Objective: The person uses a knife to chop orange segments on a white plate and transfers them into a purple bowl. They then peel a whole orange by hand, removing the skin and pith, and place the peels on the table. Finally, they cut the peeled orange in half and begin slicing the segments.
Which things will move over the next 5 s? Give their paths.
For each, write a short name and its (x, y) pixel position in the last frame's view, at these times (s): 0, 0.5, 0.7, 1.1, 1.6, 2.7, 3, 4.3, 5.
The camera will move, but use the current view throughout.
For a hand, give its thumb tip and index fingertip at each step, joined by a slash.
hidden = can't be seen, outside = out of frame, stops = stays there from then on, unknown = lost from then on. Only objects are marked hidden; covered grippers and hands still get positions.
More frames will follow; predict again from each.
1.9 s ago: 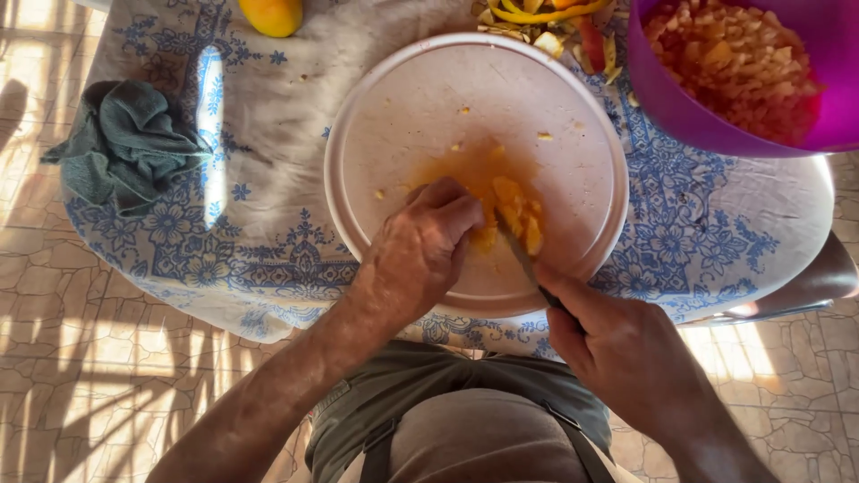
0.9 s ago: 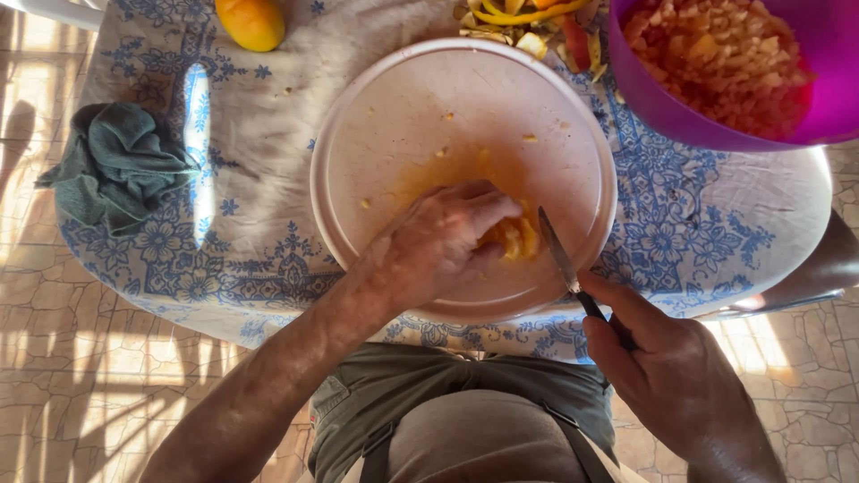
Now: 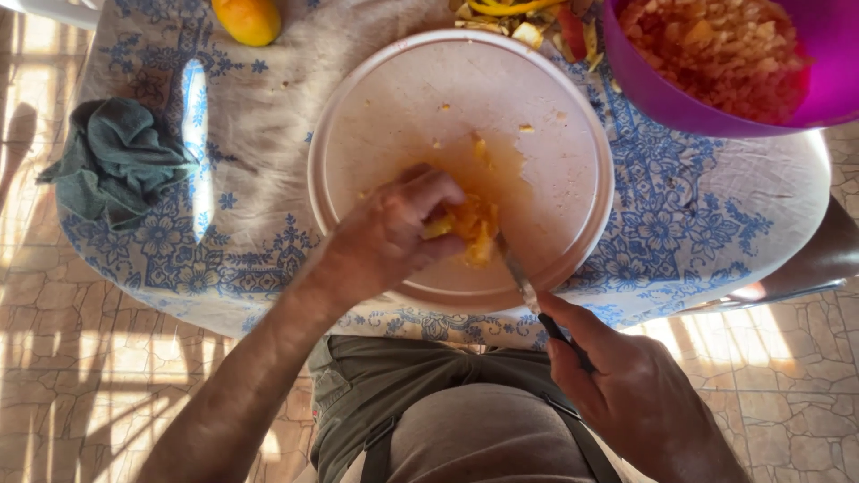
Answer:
small black-handled knife: (529, 294) (561, 275) (542, 253) (533, 269) (526, 286) (497, 232) (477, 207) (494, 241) (486, 236)
pile of peeled orange segments: (466, 225) (470, 219) (471, 218) (468, 217) (467, 213) (468, 219) (469, 219) (478, 220) (484, 213)
left hand: (464, 244)/(457, 214) (481, 240)/(479, 179) (478, 243)/(469, 203) (480, 254)/(456, 211) (484, 245)/(451, 203) (477, 227)/(462, 224) (474, 227)/(465, 224) (467, 231)/(452, 226) (469, 232)/(457, 224)
right hand: (553, 352)/(539, 296) (581, 333)/(574, 274) (561, 303)/(555, 248) (555, 317)/(540, 265) (550, 338)/(534, 279) (521, 293)/(508, 239) (501, 265)/(487, 214) (518, 296)/(503, 247) (513, 294)/(497, 238)

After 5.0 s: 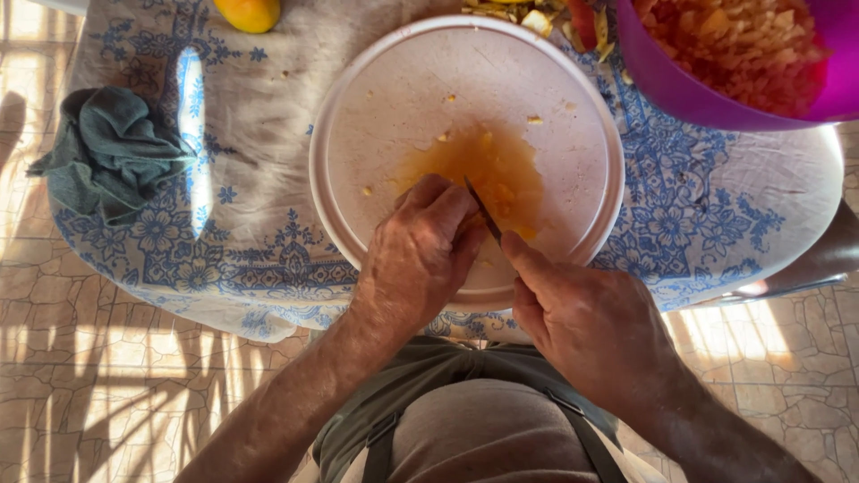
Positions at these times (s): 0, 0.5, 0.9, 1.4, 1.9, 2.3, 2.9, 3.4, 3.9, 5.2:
small black-handled knife: (495, 232) (456, 179) (456, 182) (455, 183) (505, 259) (505, 236) (492, 241) (487, 240) (463, 212) (481, 245)
left hand: (478, 229)/(466, 220) (471, 224)/(465, 219) (471, 222)/(462, 224) (474, 221)/(460, 225) (471, 223)/(460, 225) (465, 237)/(453, 214) (463, 230)/(453, 235) (461, 233)/(460, 228) (467, 230)/(457, 231) (461, 234)/(449, 235)
right hand: (522, 292)/(507, 235) (503, 261)/(500, 243) (506, 270)/(504, 254) (505, 269)/(513, 263) (539, 320)/(512, 262) (530, 291)/(514, 238) (524, 301)/(504, 249) (515, 298)/(498, 245) (499, 276)/(476, 235) (514, 303)/(488, 245)

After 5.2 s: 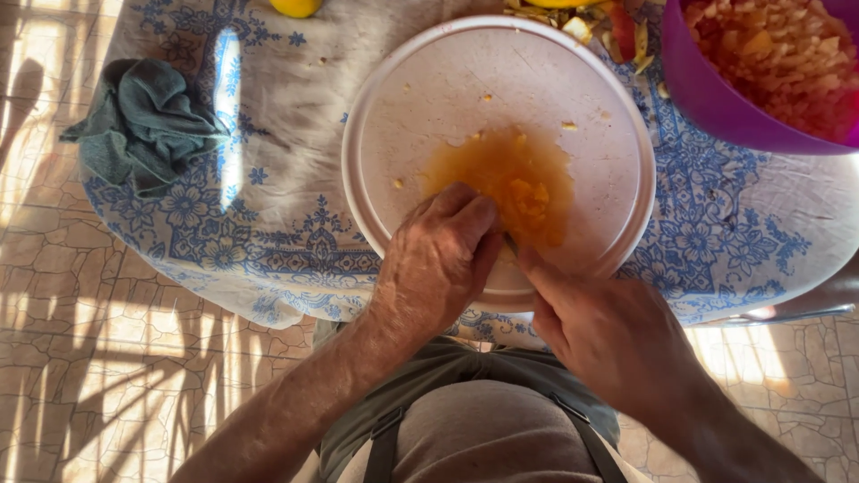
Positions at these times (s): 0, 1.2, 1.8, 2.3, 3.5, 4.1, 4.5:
small black-handled knife: (511, 246) (522, 242) (499, 225) (507, 247) (510, 248) (504, 246) (476, 203)
right hand: (541, 305)/(519, 246) (546, 302)/(535, 247) (529, 285)/(506, 244) (536, 308)/(514, 259) (537, 304)/(520, 255) (529, 299)/(509, 252) (509, 263)/(496, 240)

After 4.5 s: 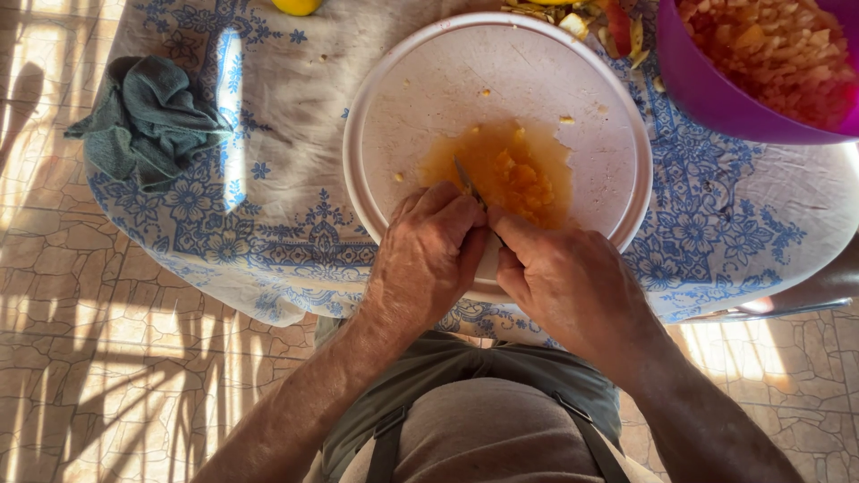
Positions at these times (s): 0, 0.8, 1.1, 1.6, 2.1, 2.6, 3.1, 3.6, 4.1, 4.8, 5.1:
small black-handled knife: (475, 196) (505, 245) (497, 232) (538, 229) (507, 246) (498, 241) (491, 236) (502, 252) (513, 237) (489, 240) (495, 250)
left hand: (484, 226)/(477, 230) (489, 226)/(477, 227) (487, 227)/(478, 224) (484, 226)/(478, 223) (479, 229)/(477, 229) (481, 229)/(479, 229) (480, 227)/(477, 231) (481, 230)/(476, 229) (467, 228)/(465, 218) stops
right hand: (509, 254)/(496, 233) (537, 307)/(513, 266) (528, 292)/(498, 249) (564, 280)/(544, 236) (534, 304)/(515, 255) (525, 301)/(505, 253) (520, 300)/(494, 244) (534, 316)/(507, 265) (538, 292)/(523, 242) (518, 296)/(490, 260) (523, 307)/(498, 262)

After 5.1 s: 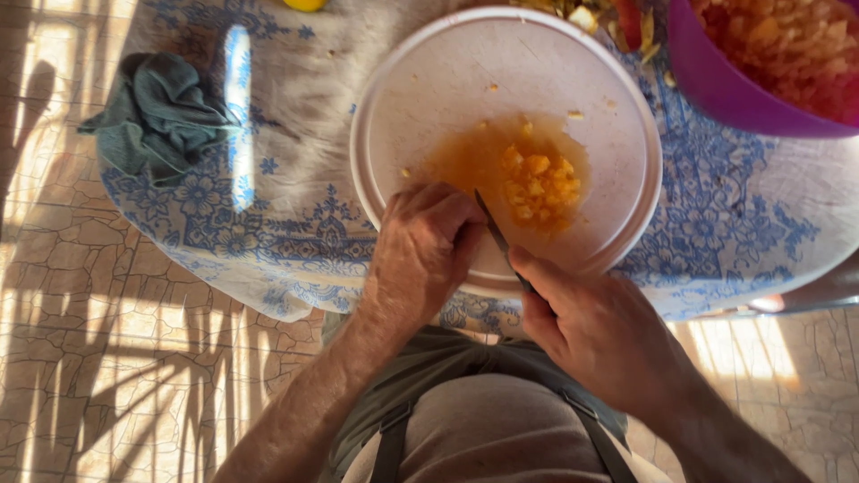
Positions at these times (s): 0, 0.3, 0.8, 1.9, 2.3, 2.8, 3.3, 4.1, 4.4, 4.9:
small black-handled knife: (503, 244) (486, 215) (508, 251) (538, 246) (558, 246) (579, 268) (656, 230) (715, 234) (752, 266) outside
round white plate: (506, 152) (506, 152) (506, 152) (506, 152) (506, 152) (512, 160) (506, 185) (411, 171) outside outside
pile of peeled orange segments: (537, 185) (541, 184) (539, 184) (547, 185) (547, 185) (533, 185) (542, 211) (486, 187) hidden outside
left hand: (478, 224)/(476, 228) (472, 225)/(479, 223) (477, 230)/(478, 226) (470, 187)/(476, 198) (391, 191)/(377, 184) (440, 272)/(476, 298) (434, 274)/(481, 280) (354, 311)/(320, 284) (736, 88)/outside outside
right hand: (530, 301)/(506, 257) (515, 268)/(498, 252) (536, 308)/(514, 264) (563, 300)/(539, 258) (586, 310)/(572, 259) (604, 326)/(592, 275) (674, 292)/(669, 238) (732, 293)/(719, 247) (766, 323)/(748, 264) outside

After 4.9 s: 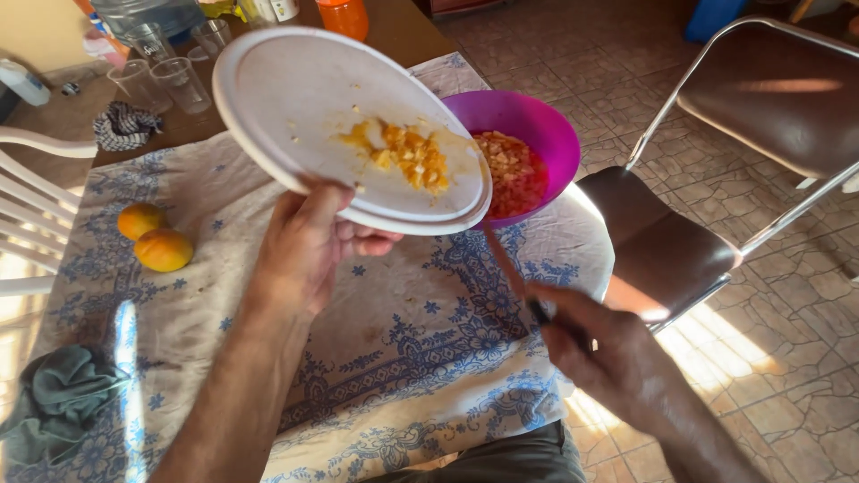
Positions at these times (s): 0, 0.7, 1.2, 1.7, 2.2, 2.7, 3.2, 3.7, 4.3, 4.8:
small black-handled knife: (517, 282) (493, 163) (450, 146) (391, 132) (483, 136) (476, 163) (480, 157) (494, 164) (492, 171) (448, 265)
round white plate: (352, 131) (370, 105) (357, 110) (354, 99) (330, 91) (344, 85) (362, 94) (383, 104) (371, 124) (272, 321)
pile of peeled orange segments: (407, 154) (491, 162) stops
left hand: (349, 192)/(375, 184) (382, 162)/(392, 161) (378, 178)/(389, 176) (383, 189)/(396, 191) (367, 204)/(383, 201) (373, 213)/(394, 228) (381, 212)/(382, 248) (387, 206)/(393, 249) (371, 217)/(392, 248) (272, 445)/(266, 404)
right hand: (548, 335)/(528, 287) (489, 188)/(500, 189) (461, 194)/(456, 188) (411, 173)/(400, 145) (478, 169)/(485, 158) (471, 184)/(480, 182) (491, 187)/(492, 168) (503, 193)/(503, 175) (495, 206)/(496, 184) (458, 321)/(456, 273)

